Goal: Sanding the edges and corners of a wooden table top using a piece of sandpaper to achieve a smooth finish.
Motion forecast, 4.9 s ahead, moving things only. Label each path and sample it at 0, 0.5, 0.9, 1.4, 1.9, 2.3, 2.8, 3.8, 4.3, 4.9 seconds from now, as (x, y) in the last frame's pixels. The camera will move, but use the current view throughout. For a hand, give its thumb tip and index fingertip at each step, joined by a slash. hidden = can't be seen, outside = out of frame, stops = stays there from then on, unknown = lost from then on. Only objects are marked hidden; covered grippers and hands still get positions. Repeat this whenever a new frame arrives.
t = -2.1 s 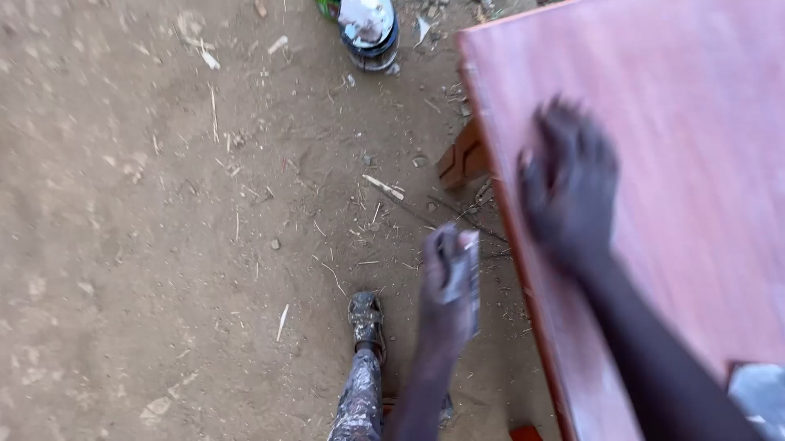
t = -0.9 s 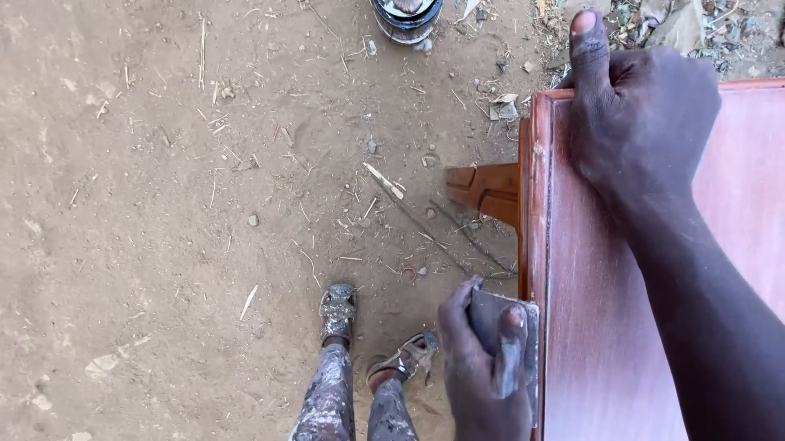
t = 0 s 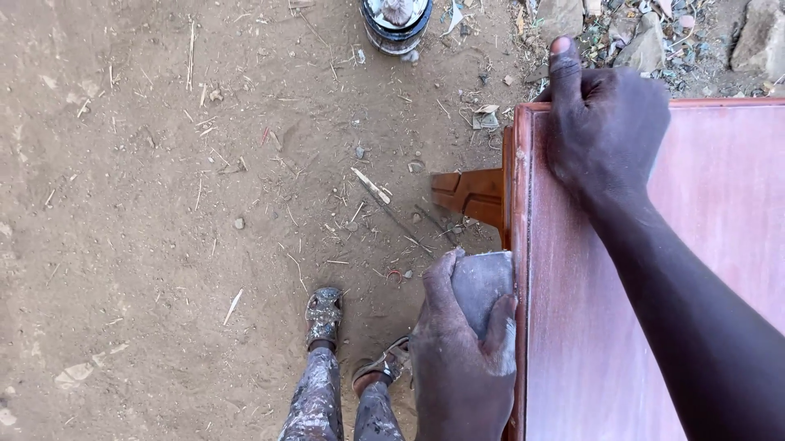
folded grey sandpaper: (486, 294) (512, 187) (513, 211) (561, 148) (554, 279) (561, 234) (558, 329) (552, 275) (536, 110) (502, 297)
left hand: (502, 296)/(455, 254) (530, 191)/(499, 184) (548, 245)/(520, 225) (551, 185)/(534, 122) (549, 304)/(529, 248) (549, 266)/(541, 202) (553, 336)/(559, 293) (550, 292)/(529, 238) (531, 113)/(536, 97) (485, 284)/(455, 238)
right hand: (561, 38)/(570, 129) (518, 132)/(494, 131) (526, 145)/(515, 145) (614, 97)/(600, 64) (612, 74)/(591, 54) (634, 77)/(625, 49) (633, 246)/(652, 214) (601, 274)/(604, 250) (607, 268)/(606, 241) (503, 309)/(516, 257)

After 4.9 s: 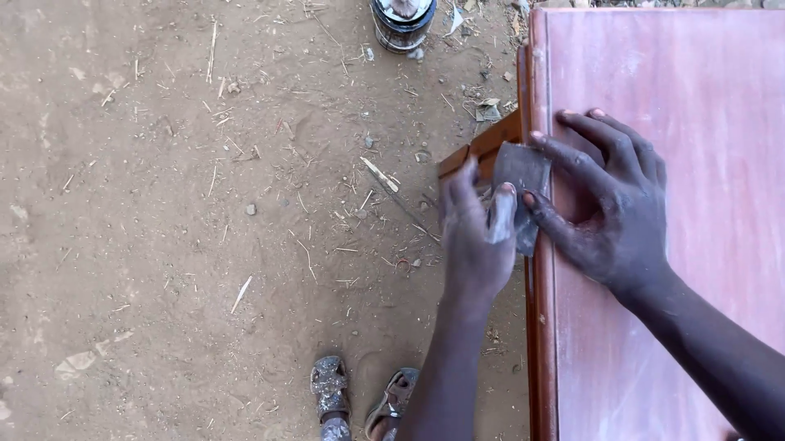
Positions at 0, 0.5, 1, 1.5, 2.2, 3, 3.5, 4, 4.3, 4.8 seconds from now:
folded grey sandpaper: (522, 194) (554, 123) (541, 54) (552, 9) (559, 129) (522, 48) (531, 58) (540, 99) (546, 99) (535, 17)
left hand: (505, 186)/(473, 159) (551, 89)/(520, 85) (531, 24)/(508, 2) outside (556, 91)/(521, 77) (543, 8)/(481, 14) (545, 40)/(507, 10) (529, 59)/(522, 45) (528, 54)/(532, 44) outside
right hand: (526, 193)/(538, 135) (592, 151)/(583, 114) (592, 144)/(583, 108) (591, 0)/(579, 1) outside/(569, 25) outside/(566, 33) outside/(573, 39) outside/(566, 40) outside/(559, 42) outside/(567, 38)

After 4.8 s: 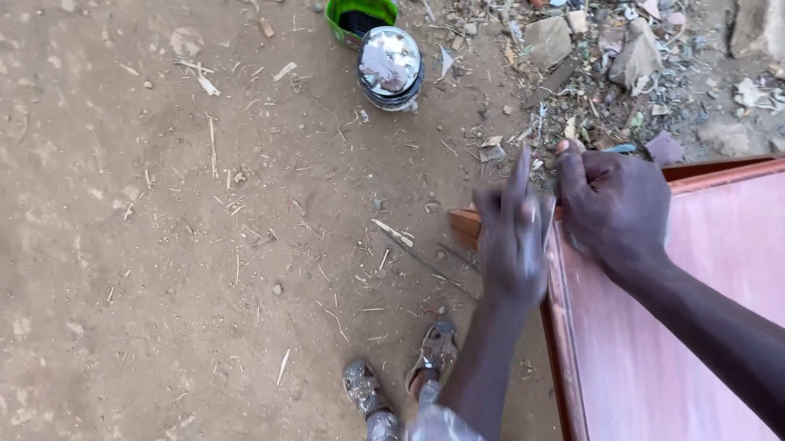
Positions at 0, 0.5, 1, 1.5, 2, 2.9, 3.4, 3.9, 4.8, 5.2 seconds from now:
folded grey sandpaper: (541, 227) (536, 187) (533, 281) (532, 270) (527, 273) (557, 340) (536, 312) (528, 283) (516, 251) (522, 262)
left hand: (527, 206)/(518, 153) (522, 163)/(509, 116) (538, 254)/(500, 221) (536, 246)/(509, 204) (547, 252)/(504, 221) (563, 307)/(532, 268) (545, 284)/(521, 254) (542, 261)/(525, 233) (531, 222)/(507, 202) (544, 237)/(504, 215)
right hand: (564, 140)/(575, 207) (565, 141)/(566, 200) (570, 141)/(563, 191) (569, 143)/(576, 208) (563, 148)/(566, 209) (563, 147)/(561, 209) (569, 146)/(565, 206) (564, 143)/(567, 209) stops

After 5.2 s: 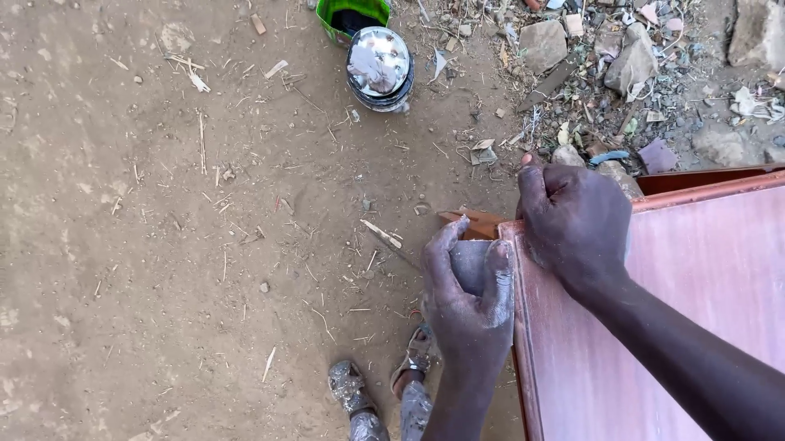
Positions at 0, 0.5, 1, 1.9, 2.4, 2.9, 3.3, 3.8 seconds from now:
folded grey sandpaper: (476, 272) (477, 267) (483, 284) (500, 296) (484, 264) (499, 295) (505, 370) (500, 415)
left hand: (496, 248)/(463, 223) (499, 241)/(457, 221) (503, 259)/(472, 240) (508, 271)/(475, 230) (497, 239)/(476, 211) (486, 264)/(470, 235) (520, 359)/(471, 307) (523, 390)/(463, 357)
right hand: (528, 161)/(527, 220) (527, 158)/(548, 222) (529, 157)/(527, 214) (531, 152)/(535, 216) (530, 156)/(523, 203) (530, 153)/(538, 217) (526, 139)/(522, 204) (547, 346)/(558, 287)

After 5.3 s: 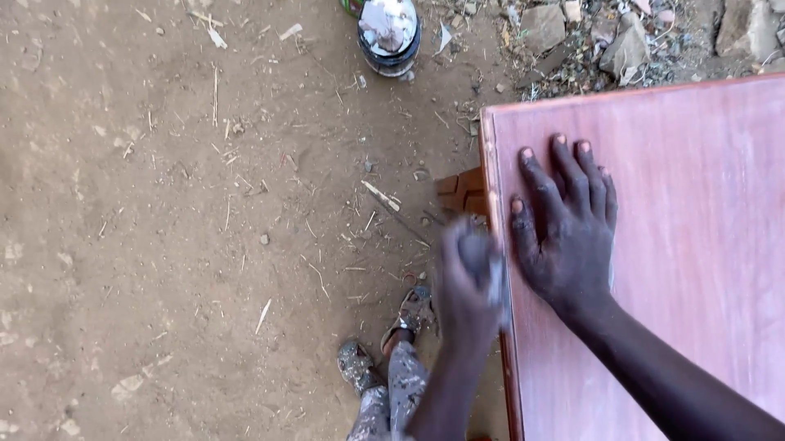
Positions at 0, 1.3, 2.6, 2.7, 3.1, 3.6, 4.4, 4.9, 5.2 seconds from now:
folded grey sandpaper: (483, 267) (490, 377) (488, 345) (485, 299) (484, 309) (501, 427) (496, 279) (501, 319) outside
left hand: (495, 242)/(470, 221) (499, 366)/(476, 324) (476, 325)/(467, 291) (469, 285)/(460, 252) (472, 300)/(457, 257) (489, 407)/(485, 353) (477, 279)/(465, 218) (491, 312)/(472, 259) outside/(496, 418)
right hand: (518, 202)/(527, 154) (513, 253)/(519, 209) (554, 296)/(540, 269) (556, 297)/(541, 268) (552, 300)/(537, 269) (550, 300)/(537, 275) (553, 303)/(538, 276) (548, 297)/(540, 284) (547, 303)/(540, 294)

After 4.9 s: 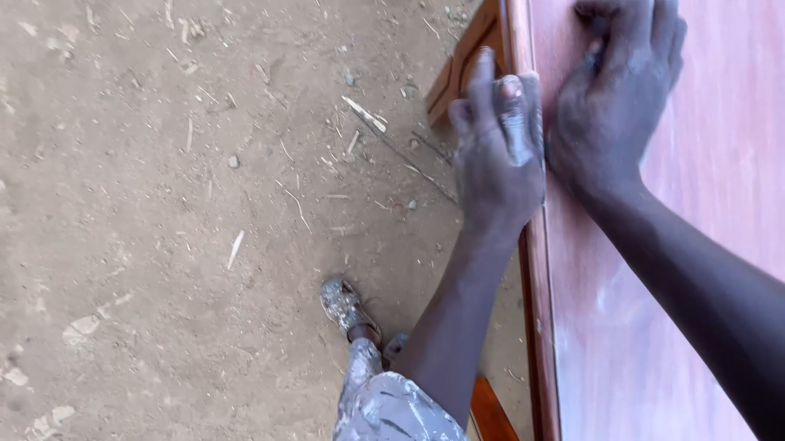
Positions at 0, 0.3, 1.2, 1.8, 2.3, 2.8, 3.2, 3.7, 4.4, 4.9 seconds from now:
folded grey sandpaper: (524, 120) (537, 362) (522, 222) (538, 398) (544, 391) (548, 386) (528, 191) (523, 210) outside (541, 417)
left hand: (514, 88)/(484, 51) (523, 326)/(510, 276) (508, 202)/(501, 146) (555, 377)/(490, 318) (554, 361)/(511, 310) (562, 350)/(521, 304) (544, 192)/(506, 148) (536, 201)/(503, 162) outside/(467, 440) (558, 408)/(511, 351)
right hand: (595, 55)/(588, 22) (592, 66)/(585, 49) (599, 244)/(582, 203) (609, 236)/(590, 202) (610, 236)/(591, 204) (613, 234)/(594, 200) (610, 235)/(591, 200) (606, 237)/(590, 200) (600, 308)/(601, 284) (582, 438)/(580, 386)

